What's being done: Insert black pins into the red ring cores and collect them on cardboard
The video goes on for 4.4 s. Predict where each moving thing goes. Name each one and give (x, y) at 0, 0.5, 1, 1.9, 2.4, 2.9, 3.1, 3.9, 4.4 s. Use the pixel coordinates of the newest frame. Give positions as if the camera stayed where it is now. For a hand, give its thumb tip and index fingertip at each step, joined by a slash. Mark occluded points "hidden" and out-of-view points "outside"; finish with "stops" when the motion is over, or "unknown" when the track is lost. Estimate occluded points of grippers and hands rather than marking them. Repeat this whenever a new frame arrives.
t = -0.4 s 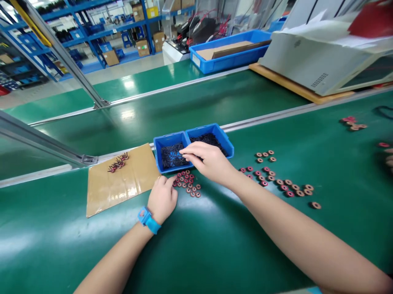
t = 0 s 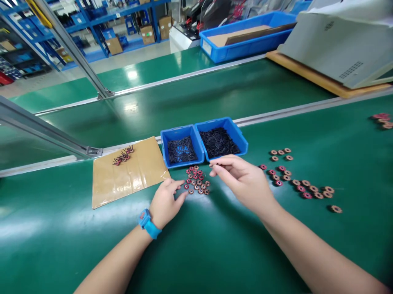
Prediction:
small bunch of black pins: (211, 165) (199, 171) (195, 178) (190, 183) (195, 180) (192, 183) (191, 184) (198, 179) (194, 182)
left hand: (184, 192)/(186, 183) (189, 189)/(188, 183) (192, 195)/(189, 188) (193, 196)/(190, 189) (193, 196)/(192, 190) (192, 194)/(194, 188) (193, 194)/(193, 188) (188, 190)/(194, 189) (189, 191)/(195, 192)
right hand: (214, 167)/(209, 165) (208, 175)/(201, 174) (205, 183)/(199, 183) (201, 187)/(196, 187) (205, 184)/(202, 181) (206, 188)/(199, 184) (205, 189)/(196, 186) (207, 183)/(204, 180) (205, 184)/(199, 184)

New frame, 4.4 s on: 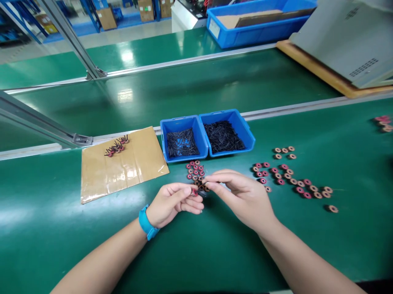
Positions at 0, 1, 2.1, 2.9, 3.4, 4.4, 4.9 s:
red wound ring core: (194, 192) (196, 191) (107, 165) (112, 160) stops
small bunch of black pins: (203, 183) (199, 187) (107, 161) (111, 157) stops
small bunch of black pins: hidden hidden (176, 148) (188, 141) (201, 168) (198, 171) (196, 172)
left hand: (191, 190)/(197, 189) (193, 192)/(194, 188) (119, 164)/(107, 164) (188, 188)/(186, 180) (186, 186)/(189, 178) (178, 180)/(184, 175) (179, 179)/(184, 175)
right hand: (209, 183)/(203, 182) (204, 190)/(201, 193) (177, 146)/(178, 150) (191, 141)/(186, 142) (207, 171)/(205, 167) (201, 174)/(200, 173) (203, 174)/(198, 175)

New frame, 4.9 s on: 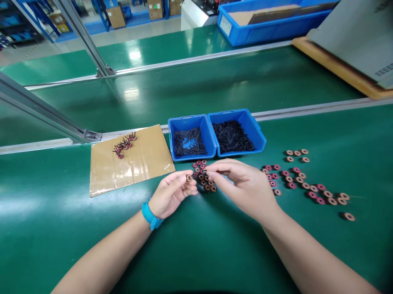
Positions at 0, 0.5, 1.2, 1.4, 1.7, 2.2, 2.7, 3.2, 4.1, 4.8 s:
small bunch of black pins: (204, 171) (202, 172) (198, 175) (199, 174) (207, 167) (203, 170) (196, 175) (202, 169) (201, 174) (196, 180)
left hand: (186, 177)/(192, 173) (186, 178)/(192, 174) (192, 185)/(193, 175) stops
right hand: (211, 173)/(206, 174) (209, 173)/(204, 175) (206, 176)/(197, 176) (208, 176)/(197, 164) (214, 167)/(205, 164) (207, 170)/(205, 167) (201, 177)/(199, 163) (208, 171)/(203, 162) (209, 173)/(204, 177) (202, 182)/(198, 180)

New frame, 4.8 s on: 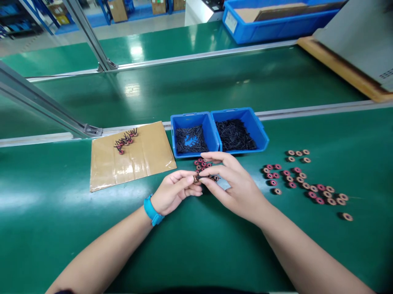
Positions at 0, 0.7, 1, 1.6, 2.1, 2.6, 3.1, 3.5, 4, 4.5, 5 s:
red wound ring core: (196, 178) (144, 153) (117, 157) (120, 154) stops
red wound ring core: hidden hidden hidden (196, 172) (196, 171) (188, 176) stops
small bunch of black pins: (200, 176) (142, 148) (113, 156) (117, 153) stops
small bunch of black pins: hidden hidden hidden (185, 142) (180, 146) (197, 136) (211, 157) (209, 137) (204, 164) (203, 169) (202, 171)
left hand: (194, 178)/(197, 176) (148, 159)/(144, 150) (123, 160)/(117, 159) (152, 163)/(145, 162) (199, 176)/(197, 172) (192, 183)/(189, 175) (191, 181)/(190, 173) (194, 184)/(193, 177) (193, 183)/(194, 177) (190, 181)/(193, 175) (188, 179)/(193, 177)
right hand: (204, 179)/(201, 176) (195, 146)/(191, 142) (187, 147)/(184, 146) (188, 140)/(186, 143) (184, 147)/(181, 147) (198, 136)/(195, 138) (213, 160)/(212, 156) (213, 139)/(209, 140) (208, 166)/(205, 166) (206, 170)/(205, 170) (206, 171)/(203, 171)

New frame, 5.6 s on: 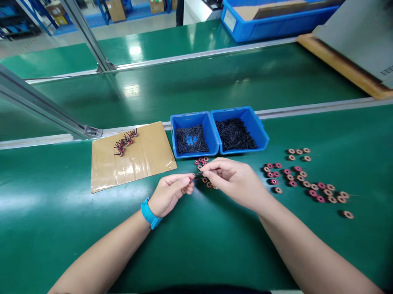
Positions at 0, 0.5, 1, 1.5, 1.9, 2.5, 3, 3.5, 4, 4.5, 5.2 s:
small bunch of black pins: (200, 172) (196, 176) (197, 171) (196, 172) (195, 173) (196, 172) (195, 174) (194, 173) (196, 180) (198, 176) (197, 181)
left hand: (189, 179)/(194, 177) (190, 180)/(193, 170) (188, 178)/(189, 173) (187, 178)/(188, 173) (188, 178)/(188, 173) (187, 178)/(188, 173) (189, 179)/(188, 173) (190, 180)/(187, 174) (189, 179)/(191, 174) stops
right hand: (204, 173)/(201, 175) (207, 177)/(192, 176) (207, 173)/(204, 159) (206, 176)/(204, 164) (206, 177)/(202, 166) (206, 175)/(204, 164) (204, 178)/(200, 167) (203, 178)/(196, 167) (202, 180)/(198, 161) (207, 174)/(200, 175) (212, 147)/(204, 144)

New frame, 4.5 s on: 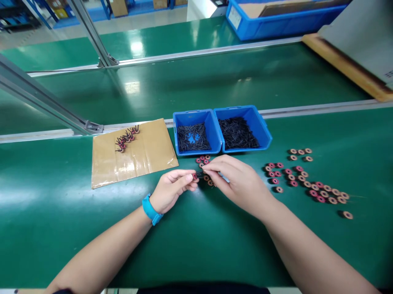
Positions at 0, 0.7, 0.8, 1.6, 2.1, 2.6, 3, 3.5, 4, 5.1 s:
red wound ring core: (195, 177) (194, 177) (187, 170) (120, 157) (120, 152) stops
small bunch of black pins: (201, 173) (199, 178) (191, 169) (117, 154) (116, 148) stops
small bunch of black pins: hidden hidden hidden (192, 135) (194, 132) (196, 128) (215, 161) (215, 167) (210, 171) (213, 167)
left hand: (193, 176)/(194, 174) (192, 178)/(194, 172) (186, 175)/(187, 170) (125, 157)/(119, 157) (189, 182)/(185, 178) (210, 183)/(207, 176) (204, 186)/(204, 176) (199, 179)/(205, 173) stops
right hand: (210, 171)/(203, 172) (215, 144)/(207, 141) (206, 141)/(202, 138) (195, 135)/(192, 137) (198, 133)/(192, 134) (201, 127)/(194, 129) (218, 163)/(215, 160) (224, 169)/(213, 169) (221, 171)/(209, 172) (223, 167)/(212, 169)

